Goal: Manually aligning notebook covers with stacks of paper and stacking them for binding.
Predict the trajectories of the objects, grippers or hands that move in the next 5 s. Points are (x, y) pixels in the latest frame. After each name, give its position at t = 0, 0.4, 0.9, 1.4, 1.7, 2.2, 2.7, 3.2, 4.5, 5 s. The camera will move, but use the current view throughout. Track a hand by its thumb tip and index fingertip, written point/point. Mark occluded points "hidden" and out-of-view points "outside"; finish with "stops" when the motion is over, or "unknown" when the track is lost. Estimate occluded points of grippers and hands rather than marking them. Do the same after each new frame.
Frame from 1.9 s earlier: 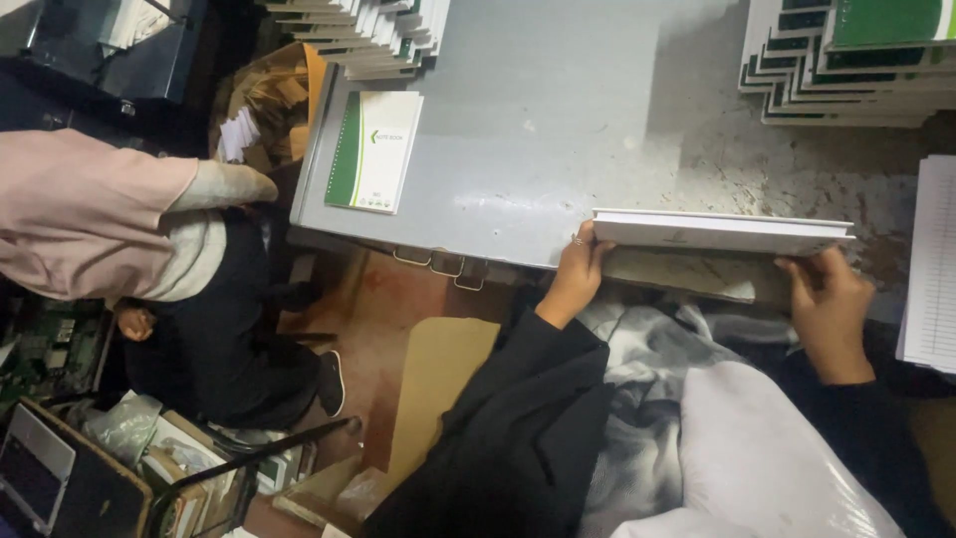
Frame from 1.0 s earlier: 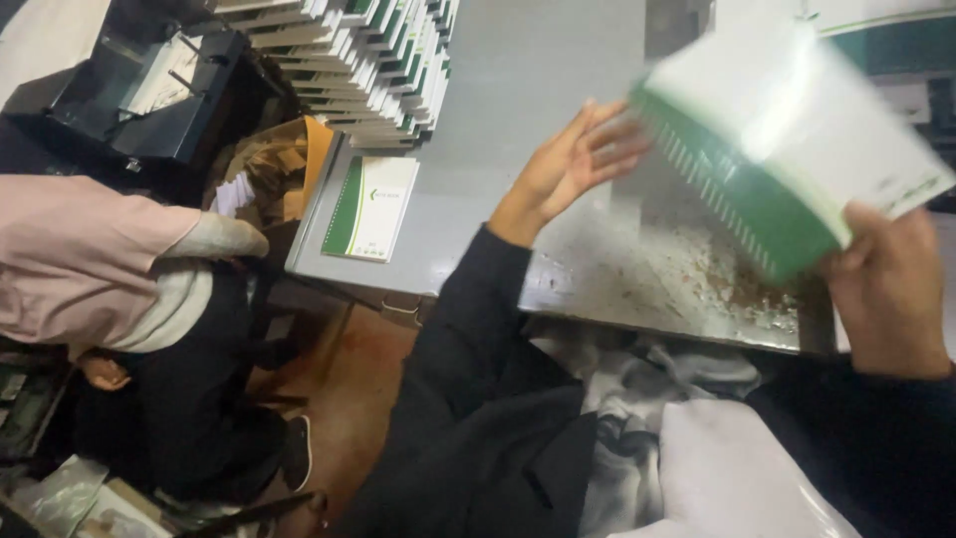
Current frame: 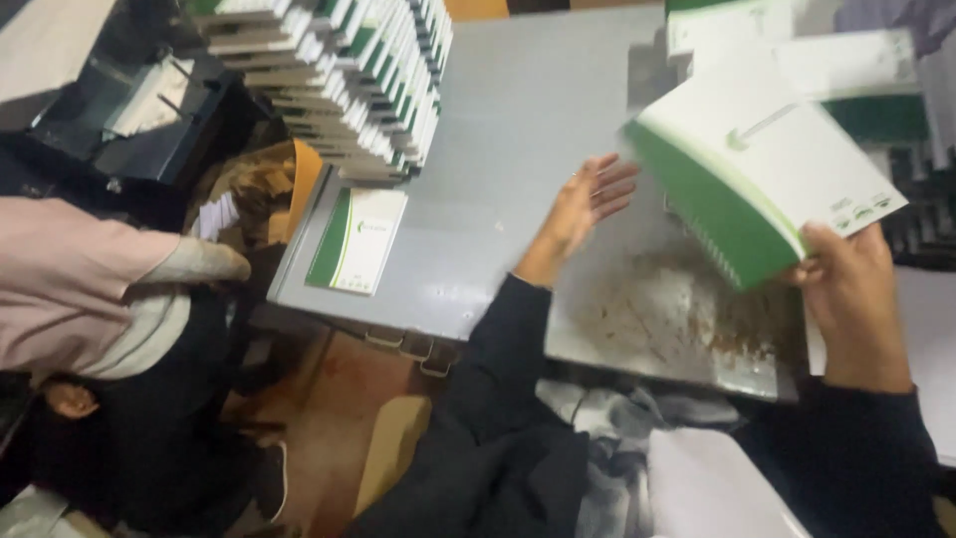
green and white unbound notebook: (762, 164) (656, 297) (659, 300) (661, 293) (660, 295) (661, 294) (641, 310) (652, 301) (829, 85) (826, 92)
left hand: (593, 166)/(620, 162) (568, 302)/(567, 283) (569, 304)/(573, 286) (566, 304)/(569, 280) (562, 317)/(569, 282) (559, 319)/(567, 284) (553, 309)/(556, 295) (551, 289)/(563, 287) (749, 71)/(743, 84) (737, 68)/(726, 88)
right hand: (801, 233)/(825, 183) (713, 319)/(724, 296) (715, 330)/(721, 316) (719, 342)/(728, 307) (717, 341)/(729, 312) (718, 345)/(729, 308) (699, 357)/(700, 321) (694, 365)/(698, 323) (910, 150)/(903, 147) (909, 153)/(907, 150)

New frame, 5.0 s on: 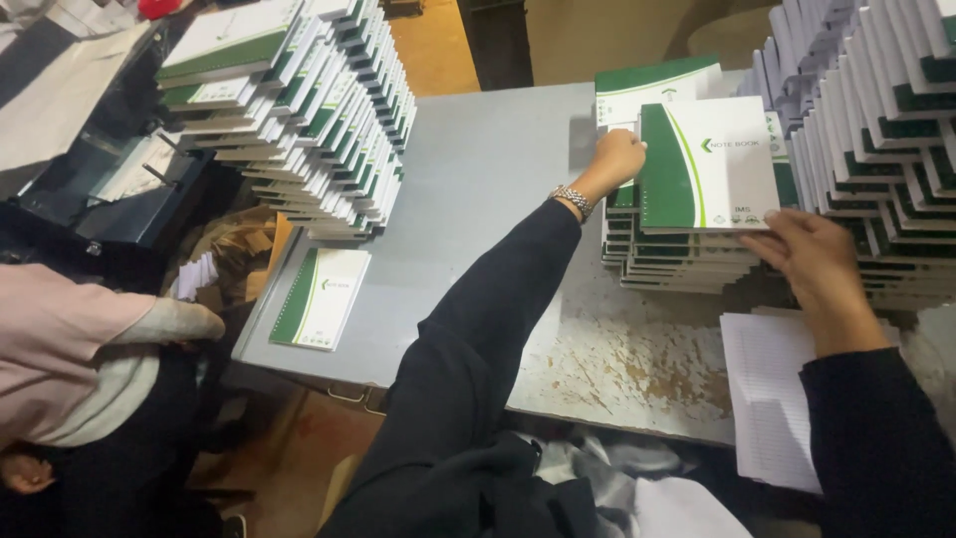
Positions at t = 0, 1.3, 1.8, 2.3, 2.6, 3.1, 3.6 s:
left hand: (642, 143)/(633, 160) (650, 156)/(642, 173) (651, 140)/(641, 163) (650, 139)/(643, 132) (649, 133)/(645, 144) (655, 109)/(636, 86) (652, 119)/(644, 96)
right hand: (770, 216)/(773, 212) (786, 211)/(779, 209) (778, 214)/(784, 202) (773, 218)/(781, 204) (766, 228)/(787, 202) (738, 241)/(783, 202) (734, 236)/(780, 204)

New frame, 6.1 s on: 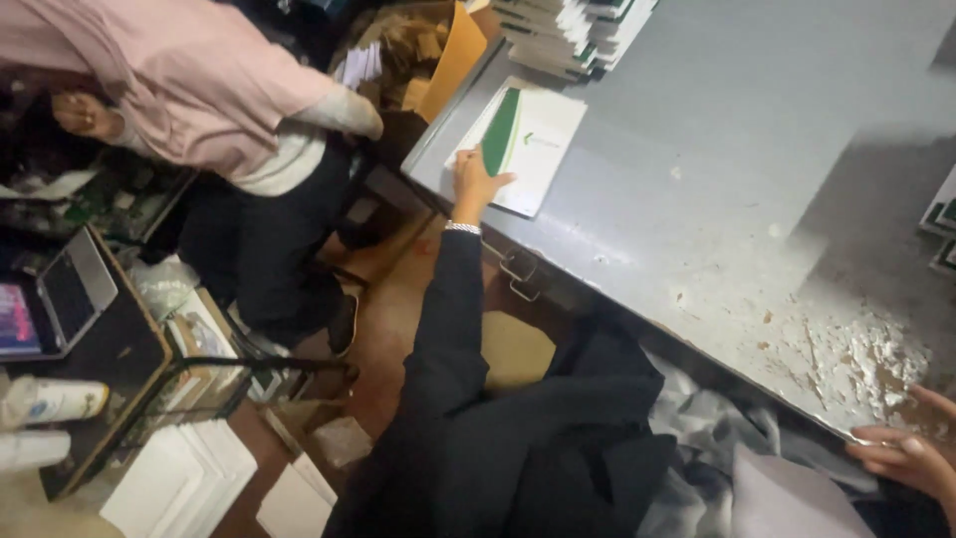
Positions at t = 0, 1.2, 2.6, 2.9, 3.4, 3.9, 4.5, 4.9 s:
plain white punched back cover: (469, 149) (515, 117) (811, 356) (816, 353) (853, 327) (849, 297) (835, 355) (876, 377)
green and white punched front cover: (529, 146) (615, 178) (615, 178) (615, 178) (615, 178) (615, 178) (625, 175) (622, 169)
left hand: (517, 177)/(476, 144) (481, 131)/(458, 120) (731, 373)/(769, 388) (703, 333)/(709, 341) (722, 360)/(729, 346) (731, 357)/(738, 332) (614, 198)/(551, 160) (618, 194)/(559, 151)
right hand: (914, 436)/(913, 389) (846, 406)/(842, 373) (806, 429)/(843, 399) (847, 413)/(850, 377) (883, 370)/(912, 355) (841, 370)/(839, 363) (883, 421)/(863, 411) (904, 440)/(924, 413)

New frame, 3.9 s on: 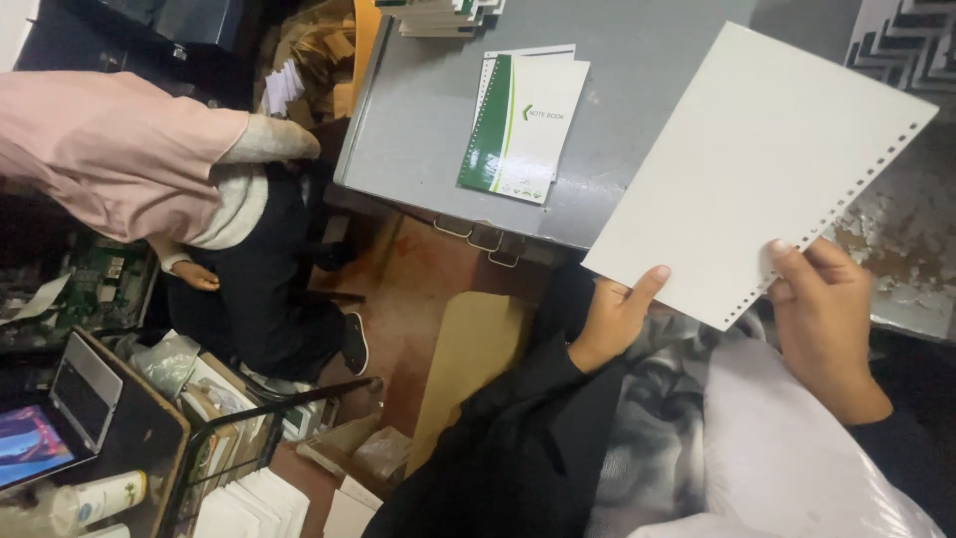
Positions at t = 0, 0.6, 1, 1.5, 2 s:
plain white punched back cover: (754, 176) (777, 234) (813, 244) (846, 253) (827, 260)
left hand: (661, 271)/(666, 244) (529, 148)/(461, 130) (536, 141)/(469, 118) (521, 140)/(502, 139) (517, 142)/(511, 129)
right hand: (768, 250)/(765, 244) (834, 284)/(819, 279) (851, 298)/(866, 264) (886, 322)/(901, 309) (860, 297)/(867, 277)

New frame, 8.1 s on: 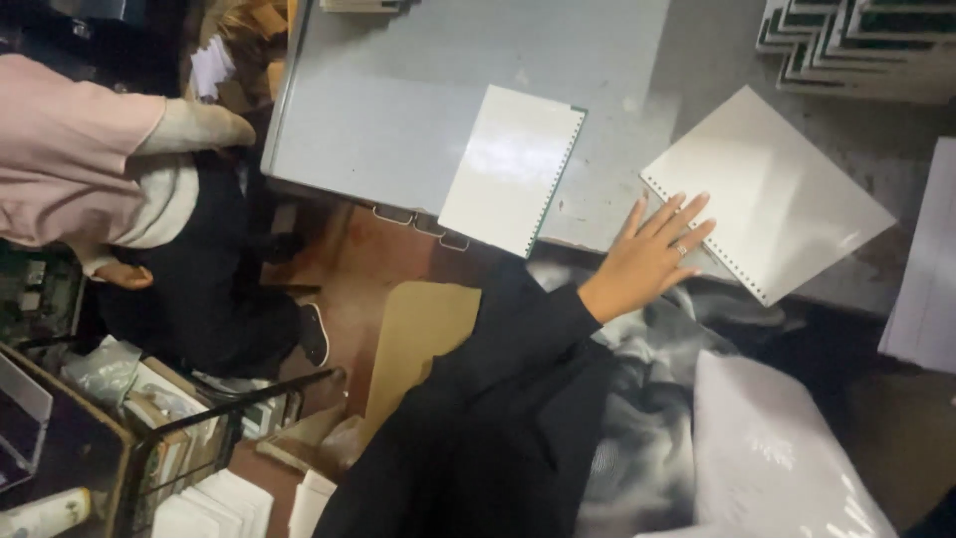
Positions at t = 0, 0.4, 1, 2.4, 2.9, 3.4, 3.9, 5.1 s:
stack of punched lined pages with title page: hidden (829, 252) (707, 218) (676, 208) (697, 235) (723, 203) (748, 195) (673, 249)
left hand: (697, 271)/(717, 224) (636, 206)/(711, 234) (644, 211)/(656, 185) (696, 222)/(684, 238) (619, 213)/(631, 221) (638, 215)/(645, 177) (669, 196)/(669, 164) (642, 235)/(630, 214)

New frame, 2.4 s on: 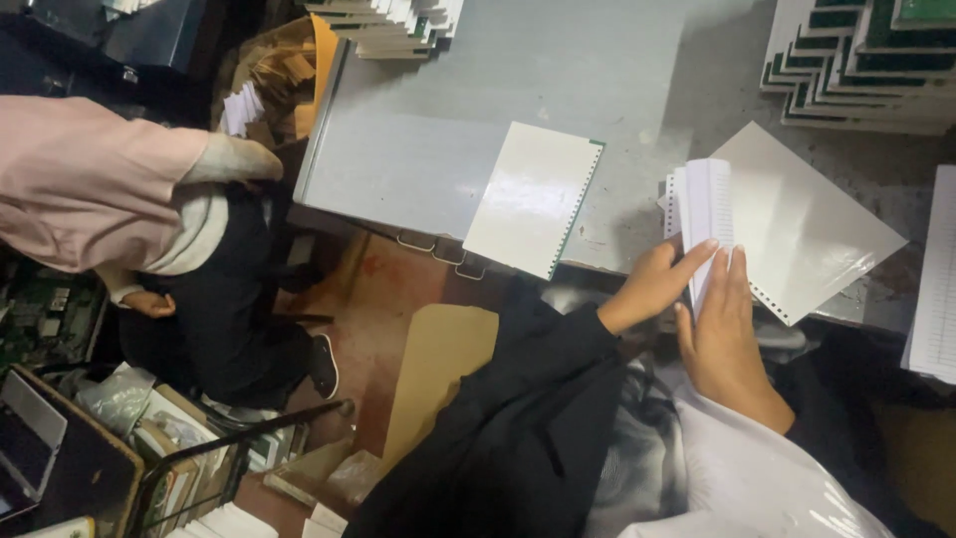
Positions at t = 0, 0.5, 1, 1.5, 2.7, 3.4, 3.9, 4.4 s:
stack of punched lined pages with title page: (702, 232) (721, 259) (749, 226) (769, 221) (697, 275) (688, 248) (723, 256) (725, 241)
left hand: (724, 241)/(710, 261) (647, 238)/(658, 246) (669, 235)/(674, 202) (696, 219)/(694, 192) (667, 259)/(653, 242) (676, 263)/(639, 241) (669, 261)/(673, 239) (664, 212)/(639, 167)
right hand: (677, 307)/(718, 251) (755, 292)/(756, 268) (769, 274)/(793, 274) (785, 268)/(793, 265) (741, 279)/(764, 263) (716, 287)/(740, 252) (772, 282)/(766, 256) (750, 261)/(766, 257)

